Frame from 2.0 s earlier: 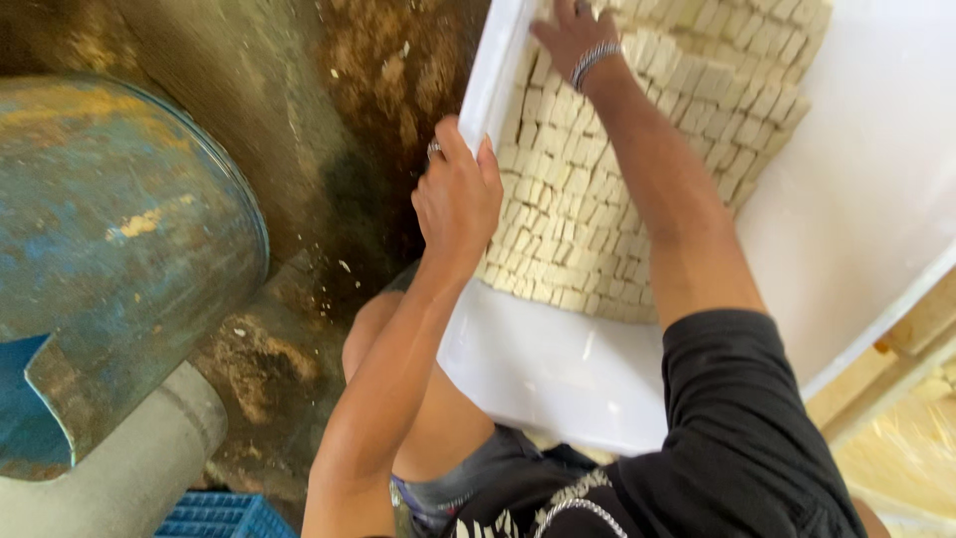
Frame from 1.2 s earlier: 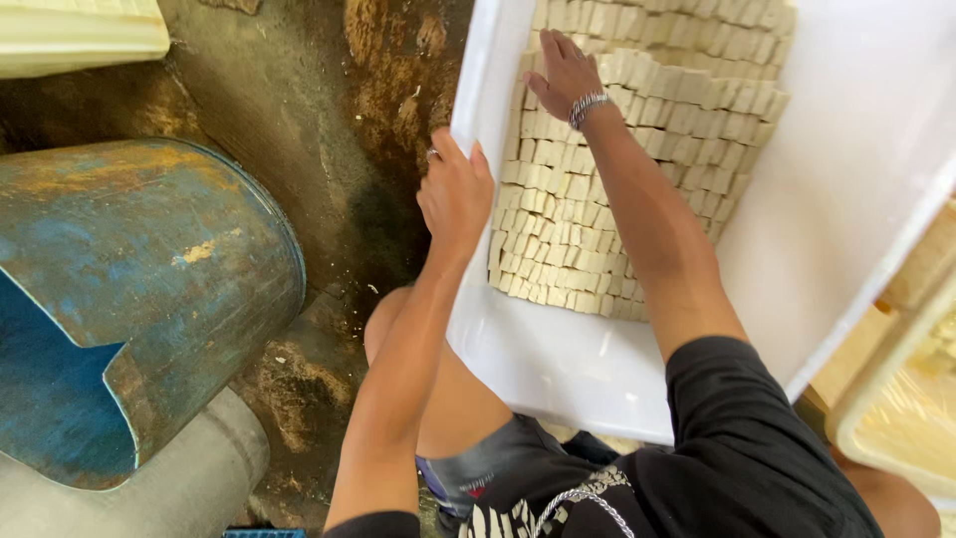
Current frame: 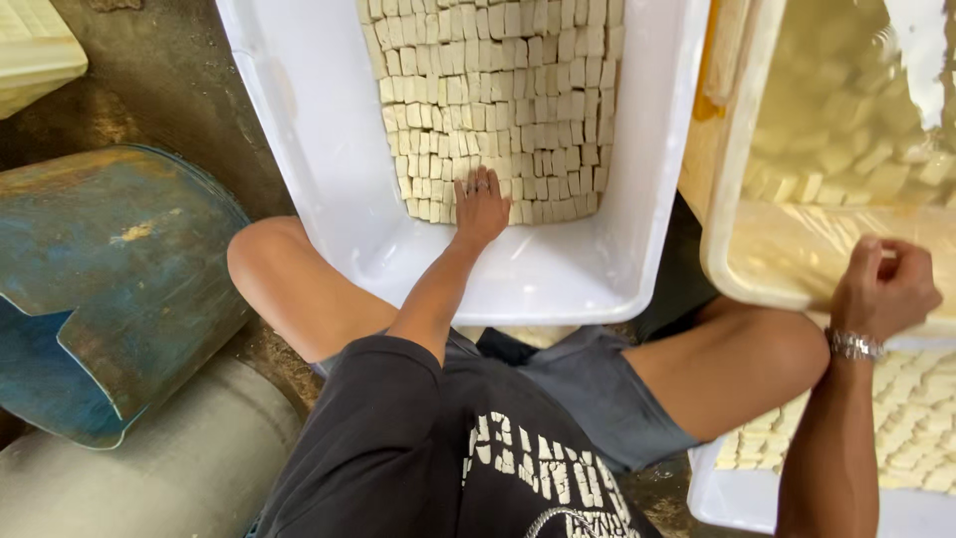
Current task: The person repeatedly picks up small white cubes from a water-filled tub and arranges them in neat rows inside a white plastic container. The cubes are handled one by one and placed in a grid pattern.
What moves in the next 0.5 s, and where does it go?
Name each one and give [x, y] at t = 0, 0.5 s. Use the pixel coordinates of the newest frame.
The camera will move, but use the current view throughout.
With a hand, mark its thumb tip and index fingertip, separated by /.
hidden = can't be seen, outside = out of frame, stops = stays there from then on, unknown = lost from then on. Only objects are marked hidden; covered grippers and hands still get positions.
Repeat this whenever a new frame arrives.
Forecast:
left hand: [515, 184]/[494, 152] outside
right hand: [869, 259]/[871, 259] [818, 304]/[820, 313]

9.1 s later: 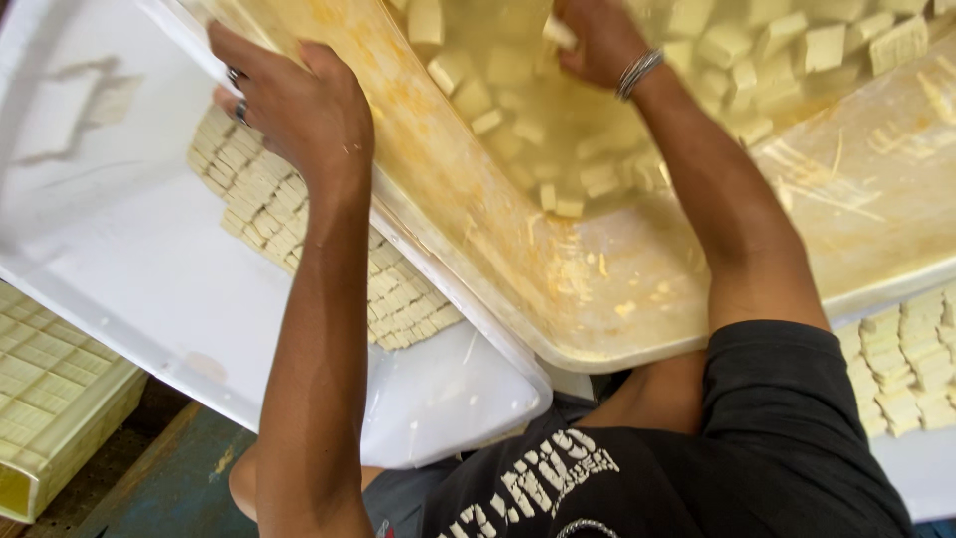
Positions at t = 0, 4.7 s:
left hand: [307, 49]/[211, 22] [347, 50]/[314, 36]

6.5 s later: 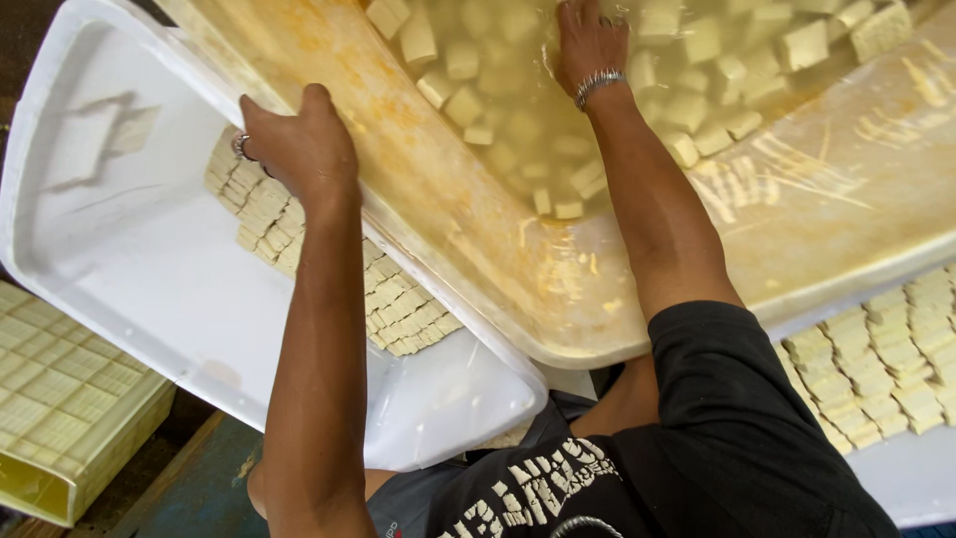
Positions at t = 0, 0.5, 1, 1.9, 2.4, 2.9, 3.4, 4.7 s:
handful of white tofu cubes: hidden hidden [542, 21] hidden hidden hidden outside [373, 289]
left hand: [316, 99]/[241, 104] [324, 90]/[249, 96] [323, 93]/[251, 95] [335, 63]/[292, 78] [328, 75]/[271, 84] [333, 83]/[265, 81] [268, 33]/[277, 11] [331, 305]/[363, 267]
right hand: [558, 44]/outside [510, 11]/outside [514, 15]/[544, 4] [469, 77]/[493, 58] unknown

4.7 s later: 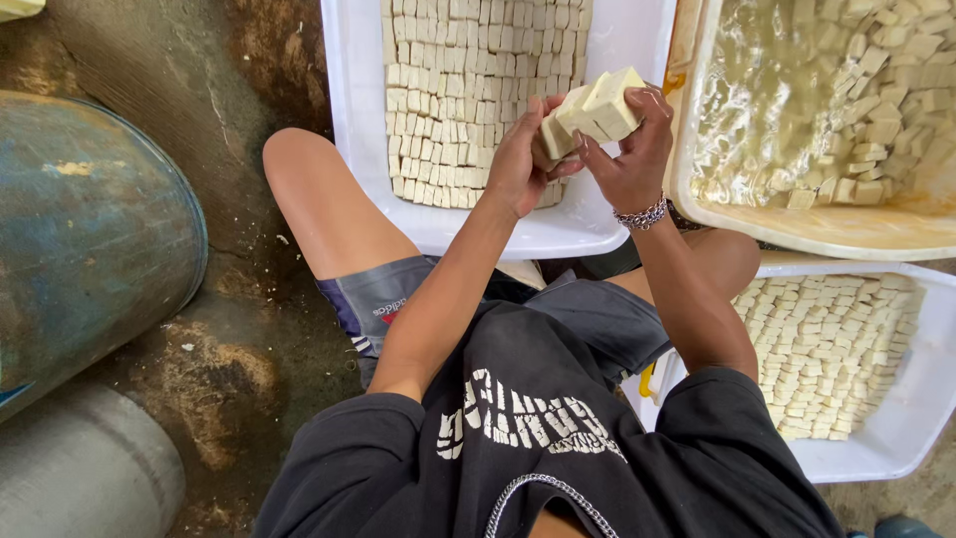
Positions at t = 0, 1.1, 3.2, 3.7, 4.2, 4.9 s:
handful of white tofu cubes: [592, 114] [547, 80] hidden hidden hidden hidden
left hand: [533, 100]/[565, 102] [513, 73]/[494, 79] [632, 2]/outside [591, 18]/outside [644, 14]/outside [651, 36]/[620, 13]
right hand: [573, 140]/[623, 95] [521, 107]/[568, 50] unknown

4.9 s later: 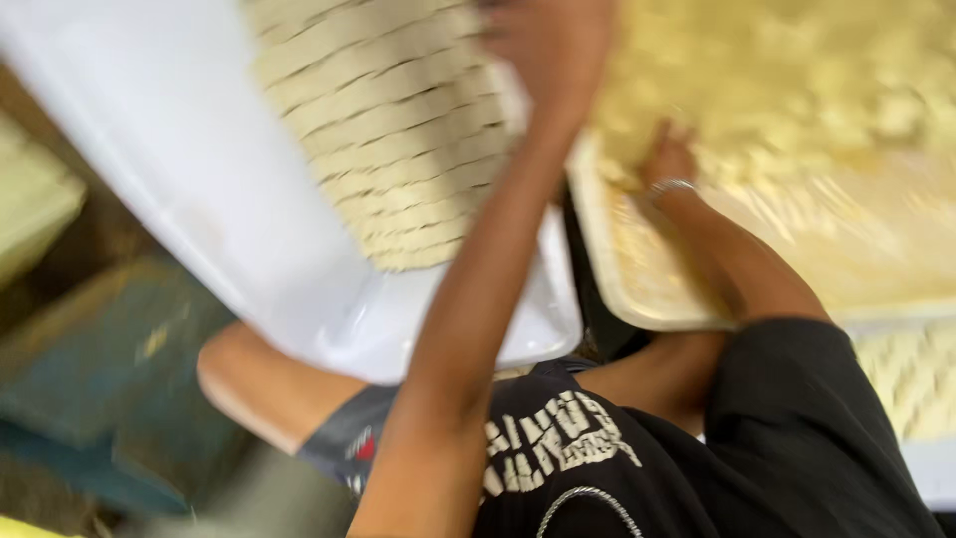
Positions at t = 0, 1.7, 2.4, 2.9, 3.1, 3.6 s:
handful of white tofu cubes: hidden outside [336, 251] [379, 210] [373, 181] [415, 110]
left hand: outside outside [279, 237]/[307, 186] [330, 193]/[360, 160] [336, 170]/[373, 140] [376, 110]/[429, 92]
right hand: [643, 160]/[668, 107] outside [352, 289]/[328, 281] [372, 256]/[370, 219] [378, 227]/[365, 195] [420, 158]/[411, 92]

